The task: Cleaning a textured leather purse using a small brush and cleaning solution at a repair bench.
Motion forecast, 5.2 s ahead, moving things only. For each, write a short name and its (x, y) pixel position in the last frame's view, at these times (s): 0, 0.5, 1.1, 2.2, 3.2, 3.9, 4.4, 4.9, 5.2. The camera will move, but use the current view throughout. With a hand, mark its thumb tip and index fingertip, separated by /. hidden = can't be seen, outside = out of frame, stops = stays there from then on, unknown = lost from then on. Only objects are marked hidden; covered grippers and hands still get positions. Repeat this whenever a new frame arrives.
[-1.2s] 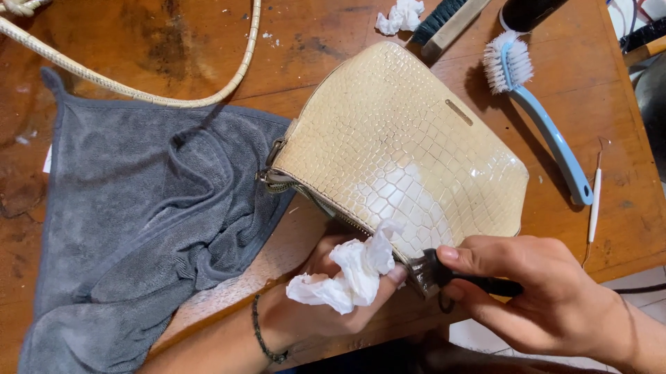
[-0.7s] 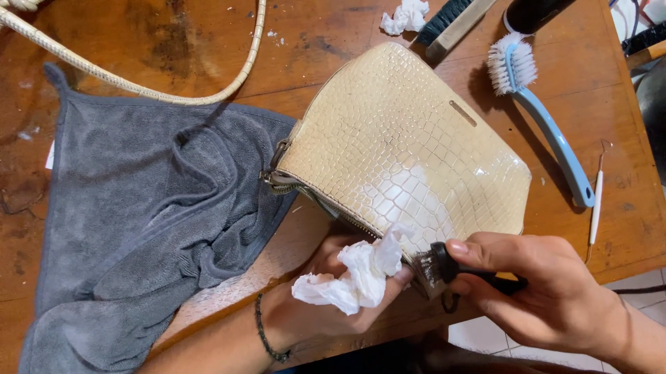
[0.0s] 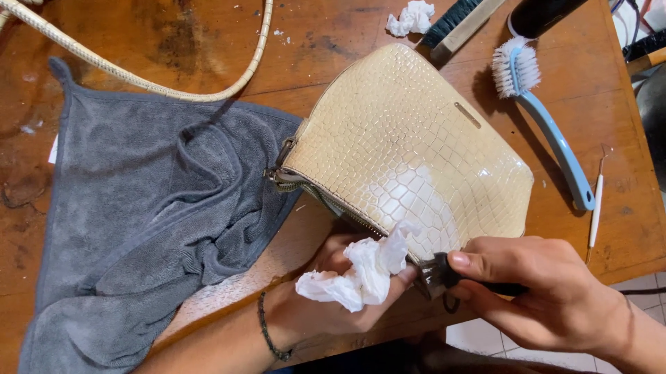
cream crocodile-textured leather purse: (409, 164) (402, 163) (403, 161) (396, 165) (414, 180) (421, 178) (417, 175) (412, 171) (427, 169)
small black wire brush: (481, 280) (490, 261) (478, 276) (513, 252) (533, 236) (509, 234) (507, 227) (508, 228) (529, 223)
large crumpled white tissue: (359, 273) (352, 274) (349, 272) (315, 260) (305, 216) (313, 201) (308, 195) (294, 188) (320, 209)
left hand: (364, 253)/(405, 261) (401, 280)/(401, 263) (376, 280)/(397, 264) (380, 271)/(355, 269) (371, 221)/(354, 232) (390, 215)/(382, 164) (404, 238)/(398, 176) (331, 177)/(330, 158) (357, 235)/(355, 214)
right hand: (464, 293)/(450, 256) (474, 281)/(473, 239) (461, 286)/(453, 246) (527, 254)/(490, 202) (494, 255)/(482, 219) (467, 254)/(454, 229) (469, 245)/(457, 218) (470, 248)/(458, 219) (499, 237)/(493, 213)

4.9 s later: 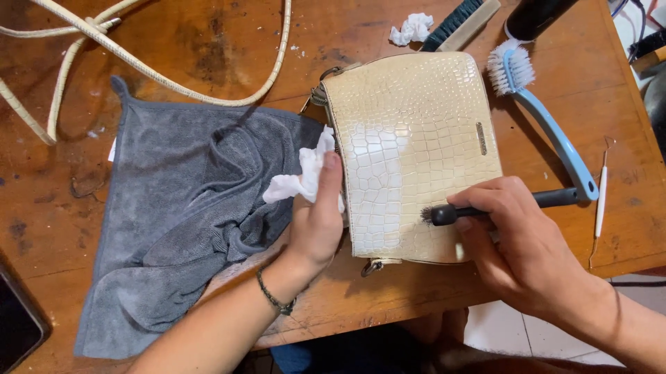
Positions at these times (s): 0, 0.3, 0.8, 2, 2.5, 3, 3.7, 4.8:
cream crocodile-textured leather purse: (414, 158) (427, 154) (430, 152) (417, 141) (410, 135) (412, 132) (401, 127) (398, 137)
small black wire brush: (502, 205) (521, 200) (537, 198) (550, 245) (546, 226) (545, 203) (526, 213) (541, 226)
large crumpled white tissue: (309, 175) (332, 192) (335, 190) (347, 235) (359, 217) (375, 230) (314, 208) (339, 199)
left hand: (340, 161)/(342, 151) (365, 215)/(362, 196) (379, 211)/(384, 206) (379, 215)/(371, 203) (403, 241)/(373, 253) (424, 229)/(400, 233) (405, 208)/(372, 194) (410, 211)/(388, 255)
right hand: (467, 225)/(456, 199) (495, 214)/(487, 191) (517, 230)/(509, 190) (445, 290)/(440, 262) (443, 252)/(470, 235) (446, 253)/(466, 227) (467, 261)/(476, 228) (427, 288)/(442, 257)

